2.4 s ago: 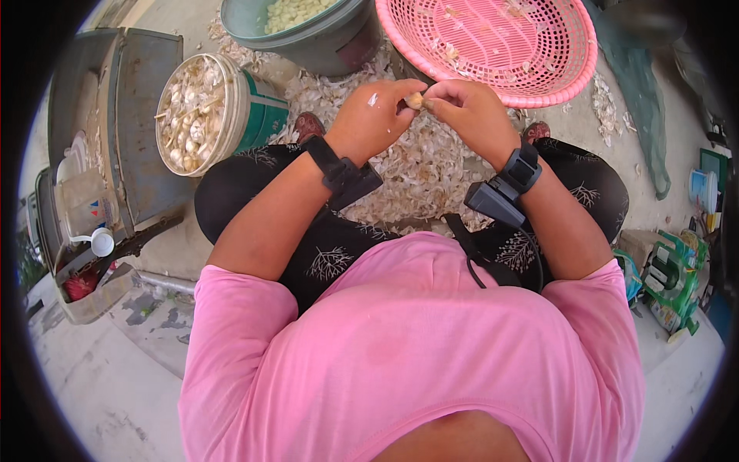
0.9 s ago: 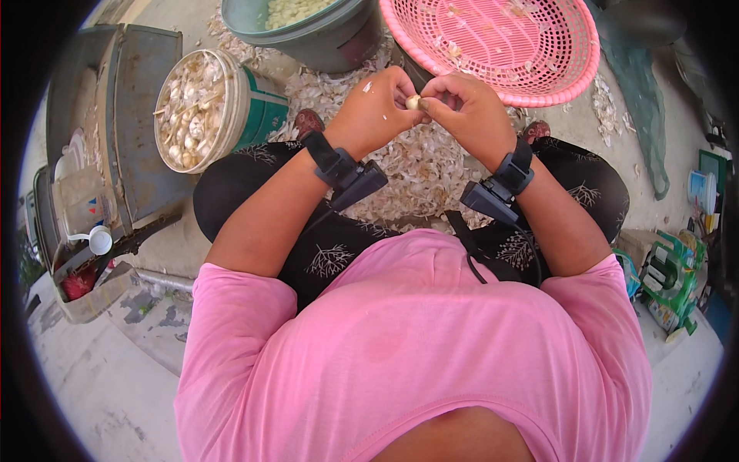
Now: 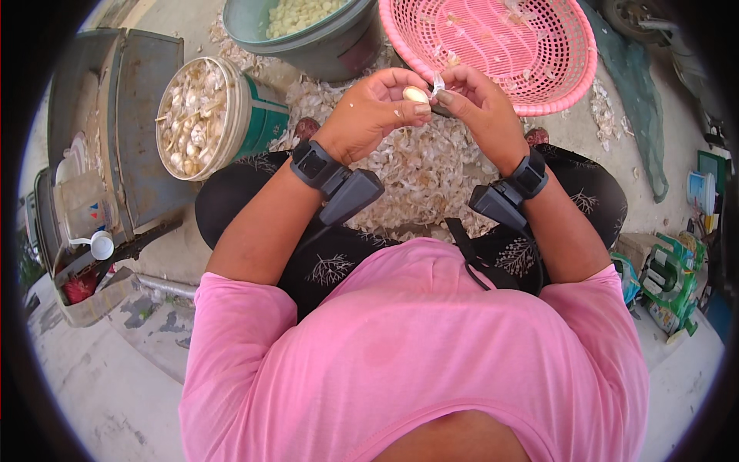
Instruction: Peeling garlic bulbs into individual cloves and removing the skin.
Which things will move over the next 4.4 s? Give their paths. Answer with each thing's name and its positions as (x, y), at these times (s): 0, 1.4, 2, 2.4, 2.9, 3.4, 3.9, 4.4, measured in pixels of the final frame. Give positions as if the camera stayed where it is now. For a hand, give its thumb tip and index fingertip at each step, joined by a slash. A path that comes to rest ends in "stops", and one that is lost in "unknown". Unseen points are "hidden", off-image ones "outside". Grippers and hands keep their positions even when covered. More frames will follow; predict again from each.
garlic clove: (416, 96) (405, 95) (418, 125) (344, 2) hidden hidden hidden hidden
pink plastic colander basket: (487, 37) (487, 37) (487, 37) (487, 37) (491, 25) (490, 18) (480, 17) (477, 20)
left hand: (421, 108)/(424, 86) (409, 106)/(408, 82) (413, 128)/(416, 104) (314, 58)/(304, 40) (379, 59)/(361, 44) (424, 60)/(415, 64) (425, 64)/(420, 67) (428, 62)/(423, 65)
right hand: (443, 91)/(444, 90) (434, 157)/(430, 152) (434, 97)/(411, 109) outside/(356, 2) (593, 70)/(598, 61) (505, 16)/outside (527, 33)/(518, 24) (539, 40)/(517, 13)

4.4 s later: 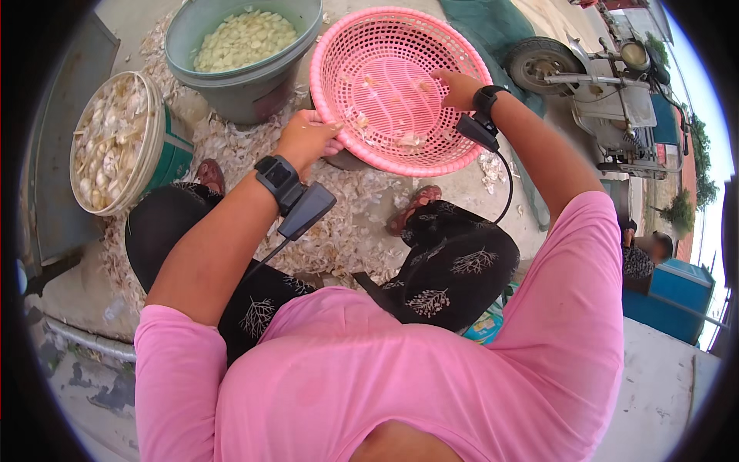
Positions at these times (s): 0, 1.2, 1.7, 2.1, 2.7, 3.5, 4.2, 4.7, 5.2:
bunch of garlic skin scraps: hidden (374, 129) (374, 129) (374, 129) (362, 125) (361, 127) (364, 128) (367, 132) (389, 147)
right hand: (444, 104)/(431, 77) (446, 129)/(437, 118) (419, 122)/(423, 109) (403, 102)/(405, 89) (364, 98)/(351, 89) (366, 109)/(347, 107) (359, 105)/(335, 81) (371, 123)/(350, 118) (409, 159)/(381, 150)

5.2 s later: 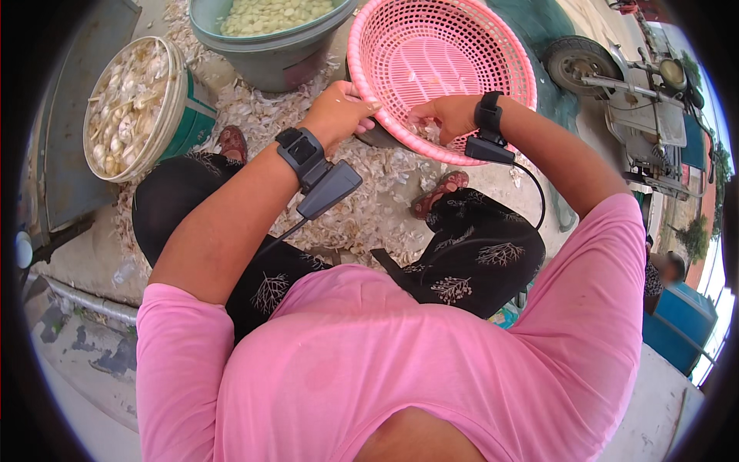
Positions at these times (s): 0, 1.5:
bunch of garlic skin scraps: (426, 129) (441, 130)
right hand: (444, 143)/(416, 130) (451, 135)/(441, 127)

